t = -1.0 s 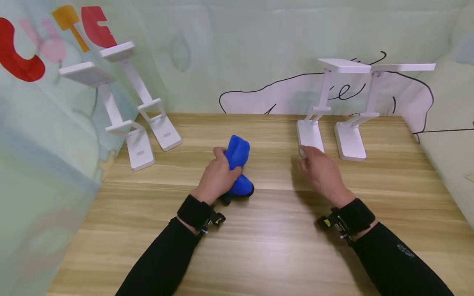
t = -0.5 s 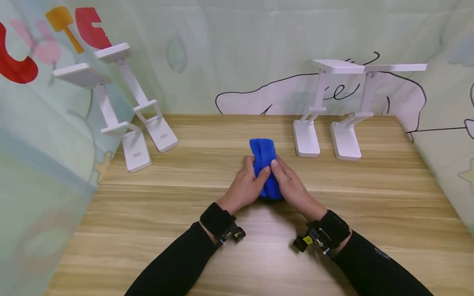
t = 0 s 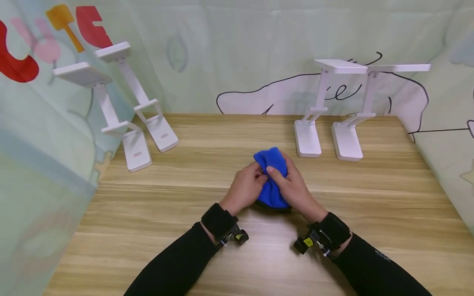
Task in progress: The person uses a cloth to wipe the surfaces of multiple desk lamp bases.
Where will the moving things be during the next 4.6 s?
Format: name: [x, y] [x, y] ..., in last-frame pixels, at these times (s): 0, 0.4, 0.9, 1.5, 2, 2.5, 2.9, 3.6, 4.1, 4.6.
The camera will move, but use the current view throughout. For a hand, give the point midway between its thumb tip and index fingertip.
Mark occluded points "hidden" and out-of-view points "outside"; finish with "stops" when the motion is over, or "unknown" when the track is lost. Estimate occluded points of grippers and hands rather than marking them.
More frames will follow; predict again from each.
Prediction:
blue cloth: [273, 178] [284, 180] [297, 178] stops
white folding desk lamp: [142, 99] [142, 99] [142, 99] [142, 99] [142, 99] [151, 103] [169, 109] [191, 117] [223, 127] [258, 140]
left hand: [272, 176] [249, 164] [201, 136] [185, 135] [184, 138] [187, 144] [199, 151] [216, 159] [239, 172] [265, 189]
right hand: [277, 158] [288, 163] [300, 169] [289, 175] [291, 174] stops

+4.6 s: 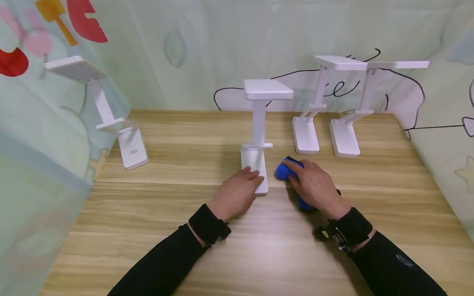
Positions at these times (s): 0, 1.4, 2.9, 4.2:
blue cloth: [293, 178] [261, 172] [287, 184] [287, 198]
white folding desk lamp: [258, 138] [267, 141] [267, 141] [265, 138]
left hand: [264, 186] [262, 192] [260, 181] [260, 177]
right hand: [291, 169] [259, 168] [279, 175] [276, 190]

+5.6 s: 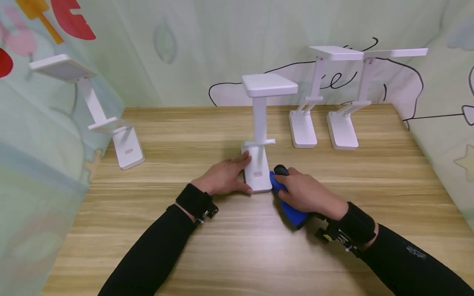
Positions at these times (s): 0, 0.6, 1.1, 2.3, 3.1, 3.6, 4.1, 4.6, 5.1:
blue cloth: [287, 200] [272, 166] [283, 197] [270, 166] [266, 167] [284, 172] [275, 166] [290, 196] [287, 180]
right hand: [282, 183] [269, 158] [277, 201] [268, 157] [264, 167] [278, 159] [272, 152] [281, 186] [278, 166]

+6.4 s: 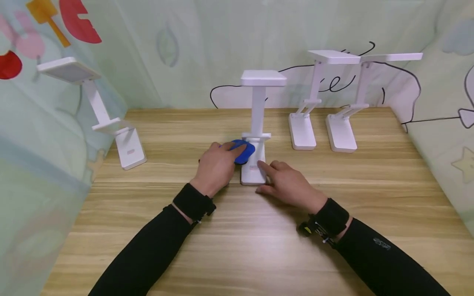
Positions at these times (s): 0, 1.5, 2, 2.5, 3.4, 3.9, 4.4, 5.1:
blue cloth: [238, 154] [236, 160] [236, 151] [234, 173] [234, 184] [218, 166] [226, 175] [227, 171]
white folding desk lamp: [257, 128] [258, 129] [259, 128] [259, 127] [261, 125] [261, 125] [263, 122] [271, 101]
left hand: [243, 152] [242, 157] [243, 149] [246, 174] [250, 190] [232, 170] [238, 176] [239, 172]
right hand: [263, 175] [263, 174] [264, 173] [264, 173] [266, 172] [268, 171] [269, 168] [276, 149]

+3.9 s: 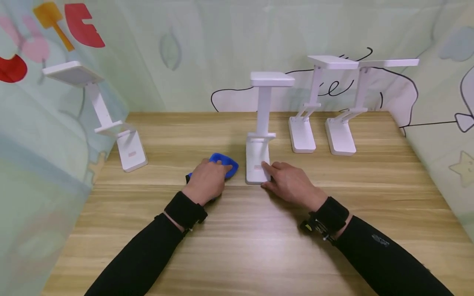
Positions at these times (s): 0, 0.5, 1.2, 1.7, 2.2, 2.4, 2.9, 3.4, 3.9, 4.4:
blue cloth: [218, 169] [226, 178] [228, 173] [229, 173] [229, 173] [233, 171] [246, 167] [266, 170] [269, 171] [271, 182]
white folding desk lamp: [262, 128] [264, 125] [272, 104] [273, 100] stops
left hand: [233, 173] [239, 178] [240, 174] [240, 173] [240, 172] [243, 168] [250, 157] [266, 160] [262, 163] [221, 153]
right hand: [268, 174] [269, 171] [276, 151] [277, 146] [277, 146] [279, 148] [276, 164] [276, 153] [275, 154] [273, 163]

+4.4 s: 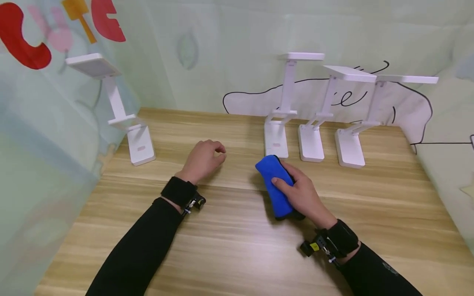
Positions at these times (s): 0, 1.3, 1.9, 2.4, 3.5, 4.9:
blue cloth: [278, 187] [273, 197] [275, 196] [277, 195] [286, 192] [273, 190]
white folding desk lamp: [118, 109] [117, 109] [125, 113] [146, 117] [205, 132] [264, 161]
left hand: [230, 154] [155, 144] [163, 150] [178, 153] [228, 170] [260, 196]
right hand: [281, 168] [274, 181] [277, 180] [280, 179] [291, 176] [276, 183]

